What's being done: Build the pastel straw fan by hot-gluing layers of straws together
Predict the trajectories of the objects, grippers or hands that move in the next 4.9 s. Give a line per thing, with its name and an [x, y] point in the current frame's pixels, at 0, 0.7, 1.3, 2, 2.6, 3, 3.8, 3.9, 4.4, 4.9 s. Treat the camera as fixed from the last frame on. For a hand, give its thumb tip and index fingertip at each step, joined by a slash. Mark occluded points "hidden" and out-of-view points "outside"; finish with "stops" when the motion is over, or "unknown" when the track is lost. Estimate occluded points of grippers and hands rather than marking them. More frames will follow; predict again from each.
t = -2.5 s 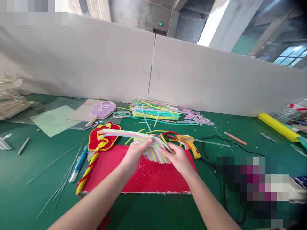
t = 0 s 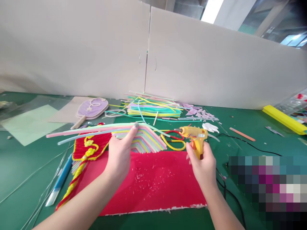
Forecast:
pastel striped straw fan: [141, 137] [145, 145] [146, 146] [145, 146] [143, 143] [141, 141] [142, 142] [142, 142] [137, 138] [134, 136]
yellow hot glue gun: [195, 135] [182, 139] stops
left hand: [139, 125]/[136, 125] [145, 134]/[143, 133] [147, 135]/[144, 134] [145, 135]/[142, 134] [142, 131]/[139, 130] [140, 130]/[137, 128] [141, 131]/[138, 128] [142, 131]/[139, 129] [137, 127]/[134, 126] [134, 124]/[132, 123]
right hand: [187, 145]/[192, 147] [178, 151]/[183, 147] [179, 151]/[181, 149] stops

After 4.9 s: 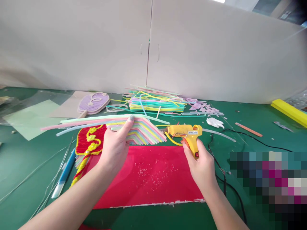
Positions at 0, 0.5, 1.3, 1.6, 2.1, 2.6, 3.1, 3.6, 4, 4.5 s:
pastel striped straw fan: [136, 130] [132, 127] [128, 124] [136, 130] [151, 145] [150, 144] [149, 142] stops
yellow hot glue gun: [188, 134] [188, 133] [187, 133] [180, 139] [172, 142] stops
left hand: [136, 118]/[133, 116] [133, 114]/[129, 114] [127, 111]/[123, 109] [135, 117]/[133, 115] [151, 129]/[150, 129] [152, 131]/[150, 131] [150, 129]/[148, 129] [147, 128]/[145, 128] stops
right hand: [185, 145]/[186, 142] [185, 145]/[186, 142] [182, 145]/[186, 144] [175, 149]/[181, 144] [187, 147]/[181, 144] [182, 151]/[178, 153] [178, 153]/[172, 154] [176, 154]/[169, 154] [175, 155]/[168, 155] [174, 155]/[167, 158]

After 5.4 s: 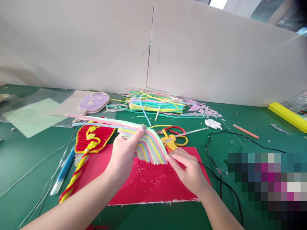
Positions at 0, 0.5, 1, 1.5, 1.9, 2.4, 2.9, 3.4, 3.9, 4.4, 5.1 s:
pastel striped straw fan: [146, 142] [146, 144] [155, 167] [156, 168] [155, 170] stops
left hand: [146, 127]/[143, 131] [148, 127]/[145, 129] [166, 154]/[160, 154] [165, 153]/[160, 156] [166, 155]/[161, 156] [166, 155]/[161, 156] [165, 155]/[161, 157] [165, 156]/[162, 155] [165, 156]/[161, 156] [163, 156]/[160, 158] [164, 158]/[160, 159]
right hand: [169, 158]/[166, 164] [169, 162]/[169, 168] [172, 157]/[171, 159] [169, 161]/[168, 163] [169, 161]/[167, 165] [169, 163]/[167, 165] [169, 164]/[167, 166] [168, 164]/[167, 167] [168, 164]/[168, 166] [167, 164]/[169, 167] [167, 164]/[168, 169]

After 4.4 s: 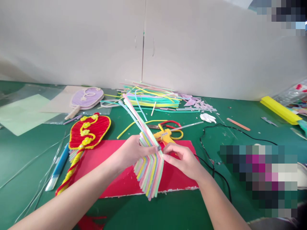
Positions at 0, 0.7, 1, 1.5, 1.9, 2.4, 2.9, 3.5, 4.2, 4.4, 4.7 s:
pastel striped straw fan: [150, 163] [150, 164] [150, 164] [150, 164] [150, 164] [150, 163] [149, 187] [147, 185] [142, 188] [147, 170] [144, 164]
yellow hot glue gun: [165, 135] [165, 135] [165, 135] [165, 135] [165, 135] [166, 137] [165, 137] [190, 125] [193, 131] stops
left hand: [158, 149]/[155, 151] [159, 151]/[155, 152] [159, 150]/[154, 152] [159, 150]/[154, 152] [161, 150]/[157, 151] [161, 141]/[156, 145] [169, 177]/[154, 176] [167, 176]/[151, 172] [160, 173]/[150, 173] [152, 150]/[153, 159] [152, 154]/[147, 156]
right hand: [162, 156]/[164, 159] [162, 157]/[162, 161] [163, 156]/[163, 161] [164, 157]/[162, 160] [163, 157]/[163, 162] [172, 141]/[173, 143] [169, 143]/[173, 147] [194, 129]/[196, 135] [151, 151]/[153, 152] [164, 139]/[164, 142] [164, 138]/[165, 141]

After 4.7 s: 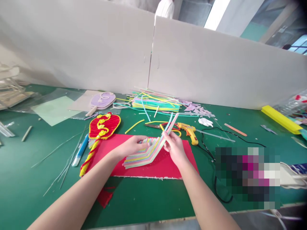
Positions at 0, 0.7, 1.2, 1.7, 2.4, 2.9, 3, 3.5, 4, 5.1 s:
pastel striped straw fan: [146, 153] [138, 162] [136, 161] [142, 151] [148, 144] [148, 149] stops
left hand: [152, 145]/[149, 149] [153, 149]/[147, 153] [151, 146]/[149, 150] [146, 136]/[146, 141] [145, 137]/[142, 138] [143, 139]/[142, 140] [142, 137]/[141, 138] [136, 137]/[138, 138] [140, 138]/[141, 138] [138, 135]/[140, 138]
right hand: [163, 133]/[164, 136] [154, 143]/[156, 145] [153, 146]/[153, 146] [159, 140]/[159, 141] [172, 130]/[171, 131] [191, 130]/[198, 126] [187, 131]/[191, 125] [162, 136]/[162, 141] [163, 136]/[162, 141] [165, 121]/[164, 124]

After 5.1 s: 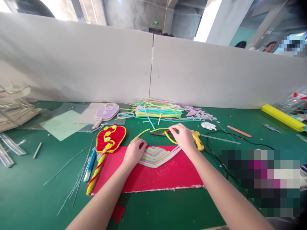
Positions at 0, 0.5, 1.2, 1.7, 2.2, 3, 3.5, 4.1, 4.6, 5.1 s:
single lilac straw: hidden hidden [159, 101] [165, 80] [135, 129] [168, 144] [162, 147] stops
left hand: [145, 144]/[147, 146] [144, 144]/[146, 147] [145, 144]/[147, 147] [144, 143]/[147, 147] [145, 143]/[147, 146] [148, 143]/[149, 140] [147, 138]/[147, 139] [157, 149]/[155, 150] [158, 148]/[157, 149] [157, 146]/[158, 149]
right hand: [170, 128]/[169, 130] [156, 110]/[157, 108] [165, 98]/[166, 99] [166, 82]/[167, 83] [148, 121]/[147, 124] [170, 145]/[171, 148] [166, 150]/[168, 152] [165, 150]/[166, 152] [165, 151]/[165, 152] [166, 149]/[167, 151]

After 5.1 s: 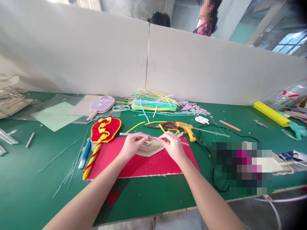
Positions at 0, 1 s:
left hand: [150, 137]/[151, 140] [127, 130]/[130, 130]

